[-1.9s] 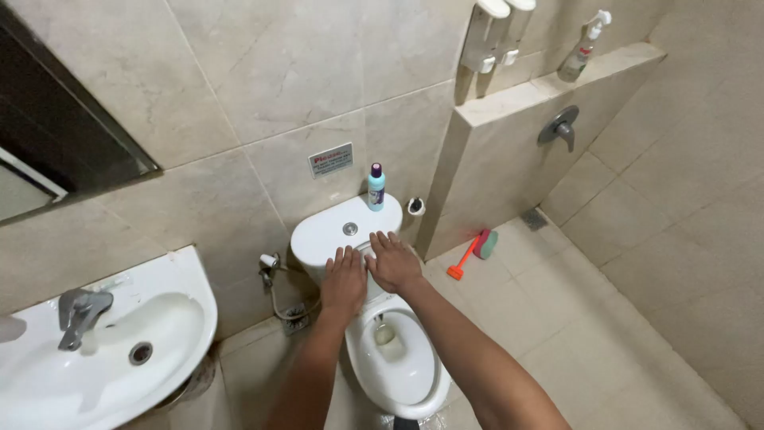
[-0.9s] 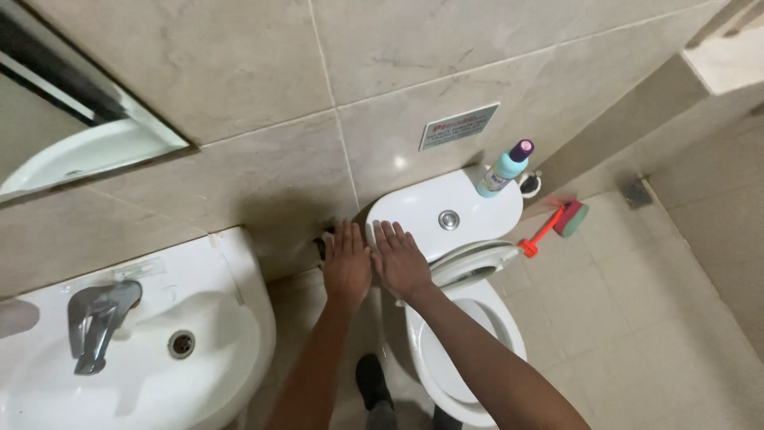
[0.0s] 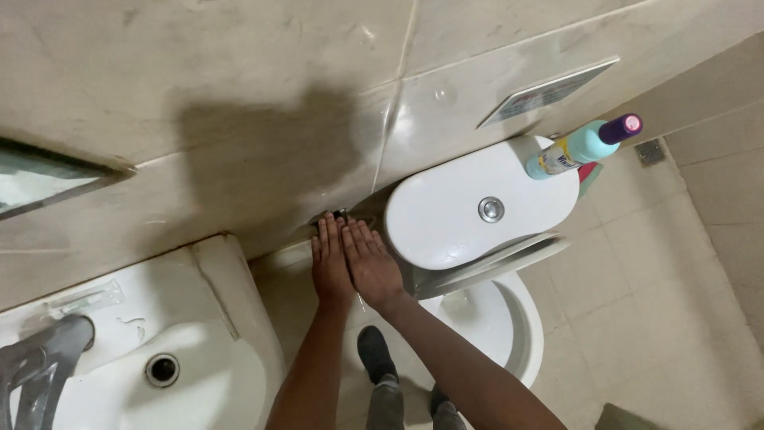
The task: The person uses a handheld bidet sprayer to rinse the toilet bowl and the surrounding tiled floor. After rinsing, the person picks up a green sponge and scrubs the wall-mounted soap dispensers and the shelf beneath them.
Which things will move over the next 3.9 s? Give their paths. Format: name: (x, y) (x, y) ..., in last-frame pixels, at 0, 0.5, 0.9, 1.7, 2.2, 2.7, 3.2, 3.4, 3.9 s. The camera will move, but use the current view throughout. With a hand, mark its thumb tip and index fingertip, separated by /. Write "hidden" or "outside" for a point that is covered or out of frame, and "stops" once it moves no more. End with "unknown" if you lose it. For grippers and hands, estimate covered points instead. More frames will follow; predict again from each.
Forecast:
handheld bidet sprayer with hose: (340, 217) (335, 216) (329, 213) hidden hidden (430, 325) (465, 353) (507, 381) (548, 421)
left hand: (351, 246)/(337, 218) (339, 243)/(337, 219) (329, 238)/(327, 214) (355, 240)/(352, 235) (383, 284)/(377, 287) unknown
right hand: (356, 261)/(347, 228) (354, 257)/(350, 222) (347, 254)/(345, 220) (376, 264)/(377, 220) (395, 307)/(401, 263) (430, 342)/(432, 309) (498, 372)/(486, 345) (500, 411)/(544, 366) (512, 413)/(569, 413)

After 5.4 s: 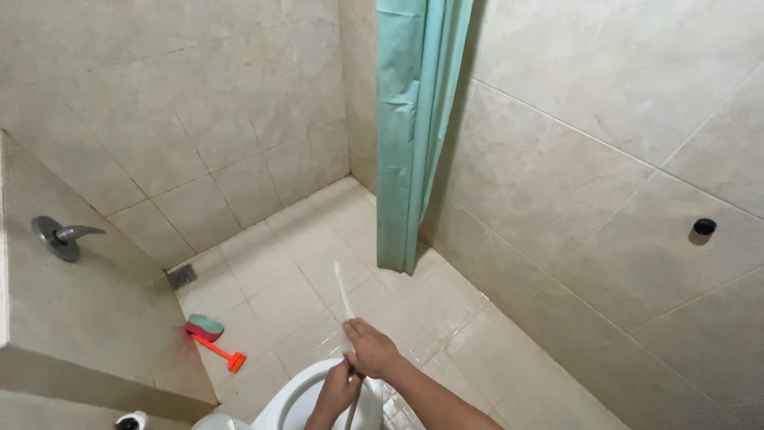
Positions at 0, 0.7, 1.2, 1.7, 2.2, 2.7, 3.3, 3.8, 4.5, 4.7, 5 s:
handheld bidet sprayer with hose: (355, 370) (357, 330) (360, 326) (364, 323) (363, 319) (370, 320) (365, 320) (366, 320) (356, 335) (356, 340) (357, 342)
left hand: (361, 370)/(361, 365) (363, 330)/(363, 327) (363, 327)/(363, 322) (370, 331)/(374, 312) (366, 321)/(372, 304) (376, 318)/(380, 306) (370, 322)/(374, 307) (371, 322)/(376, 308) (363, 334)/(367, 323) (361, 342)/(366, 329) (363, 347)/(369, 333)
right hand: (345, 354)/(347, 322) (357, 312)/(359, 288) (358, 307)/(364, 285) (364, 304)/(366, 282) (368, 302)/(371, 277) (375, 301)/(378, 277) (370, 302)/(372, 277) (371, 300)/(374, 278) (361, 318)/(366, 293) (361, 325)/(367, 298) (364, 328)/(368, 301)

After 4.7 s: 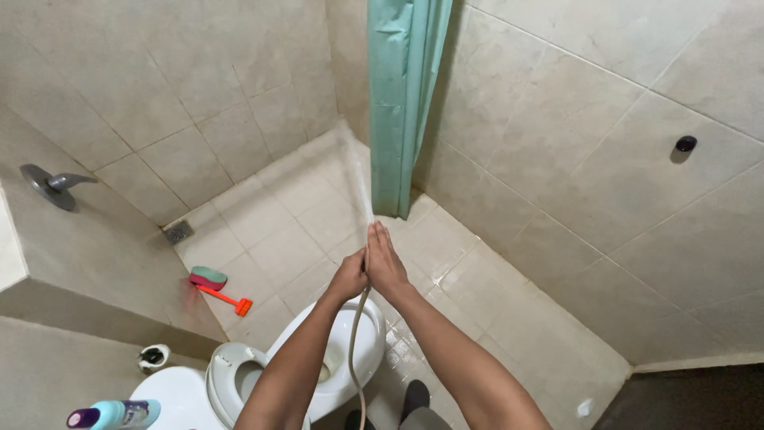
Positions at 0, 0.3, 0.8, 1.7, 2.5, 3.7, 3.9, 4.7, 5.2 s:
handheld bidet sprayer with hose: (365, 264) (367, 265) (360, 264) (346, 267) (306, 299) (344, 287) (357, 284) (374, 283) (372, 278)
left hand: (370, 265)/(374, 254) (373, 269)/(377, 257) (366, 267)/(370, 258) (351, 265)/(356, 259) (312, 298)/(312, 290) (344, 289)/(349, 280) (358, 287)/(363, 279) (378, 281)/(382, 274) (377, 277)/(378, 272)
right hand: (369, 250)/(373, 226) (373, 253)/(374, 228) (365, 252)/(367, 227) (349, 251)/(351, 227) (295, 279)/(291, 258) (345, 275)/(341, 251) (359, 270)/(358, 247) (378, 268)/(380, 246) (376, 266)/(377, 243)

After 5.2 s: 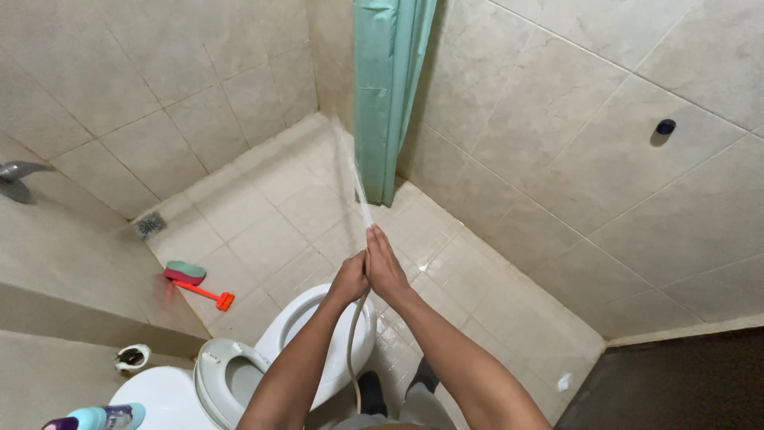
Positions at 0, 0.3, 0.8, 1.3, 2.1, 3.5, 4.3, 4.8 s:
handheld bidet sprayer with hose: (366, 265) (365, 266) (364, 266) (367, 267) (367, 283) (370, 284) (369, 293) (360, 300)
left hand: (372, 264)/(372, 259) (370, 262)/(371, 260) (368, 263)/(371, 258) (371, 262)/(373, 260) (373, 280)/(373, 277) (377, 280)/(376, 276) (373, 295)/(375, 285) (365, 300)/(365, 292)
right hand: (370, 253)/(371, 229) (369, 254)/(369, 230) (367, 251)/(368, 228) (371, 251)/(372, 228) (372, 266)/(372, 245) (372, 265)/(374, 246) (373, 272)/(373, 255) (360, 278)/(359, 261)

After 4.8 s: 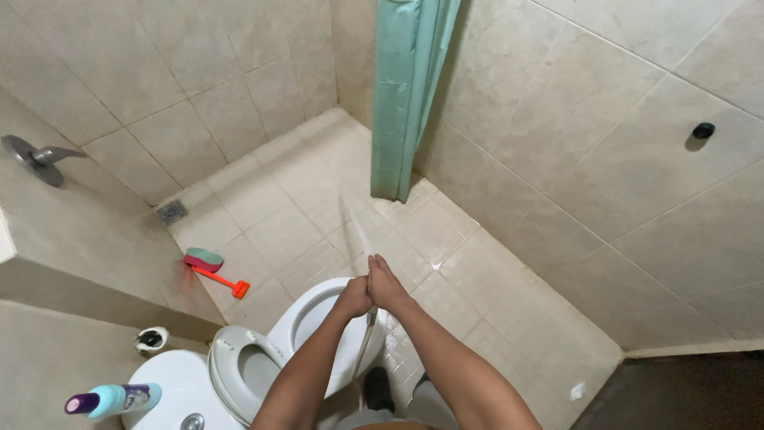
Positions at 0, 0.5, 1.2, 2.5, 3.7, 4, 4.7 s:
handheld bidet sprayer with hose: (370, 294) (368, 291) (381, 268) (381, 267) (360, 284) (359, 271) (368, 265)
left hand: (376, 294)/(376, 286) (374, 290)/(374, 283) (385, 270)/(387, 264) (384, 267)/(386, 261) (363, 272)/(365, 271) (365, 268)/(364, 265) (374, 262)/(374, 257)
right hand: (371, 271)/(371, 255) (371, 270)/(371, 253) (385, 253)/(386, 232) (385, 253)/(385, 230) (361, 264)/(355, 242) (361, 257)/(358, 233) (370, 251)/(368, 229)

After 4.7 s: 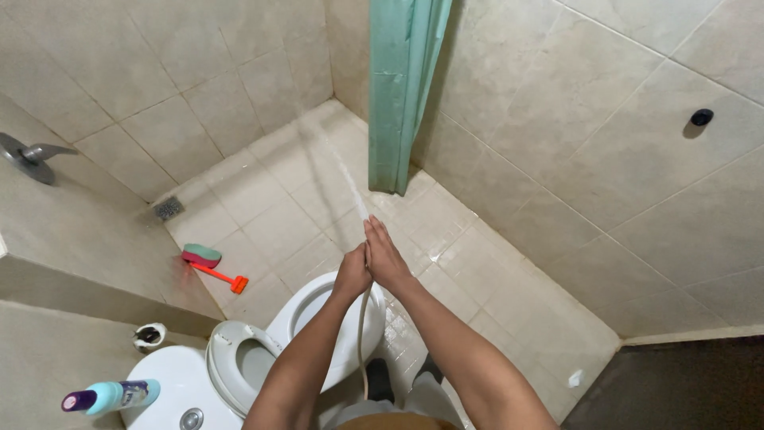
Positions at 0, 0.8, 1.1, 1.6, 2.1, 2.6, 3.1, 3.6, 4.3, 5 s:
handheld bidet sprayer with hose: (366, 258) (377, 221) (354, 227) (366, 221) (356, 219) (352, 211) (292, 204) (182, 239) (167, 238) (154, 272)
left hand: (373, 255)/(373, 250) (382, 220)/(381, 216) (358, 226)/(359, 219) (371, 220)/(372, 212) (361, 216)/(362, 211) (358, 207)/(357, 202) (295, 202)/(294, 194) (182, 239)/(180, 233) (166, 235)/(165, 227) (164, 269)/(158, 263)
right hand: (369, 244)/(367, 222) (380, 207)/(378, 182) (355, 211)/(351, 186) (370, 204)/(368, 180) (359, 202)/(355, 178) (354, 194)/(350, 171) (291, 188)/(280, 164) (170, 226)/(139, 199) (156, 219)/(126, 193) (144, 258)/(112, 238)

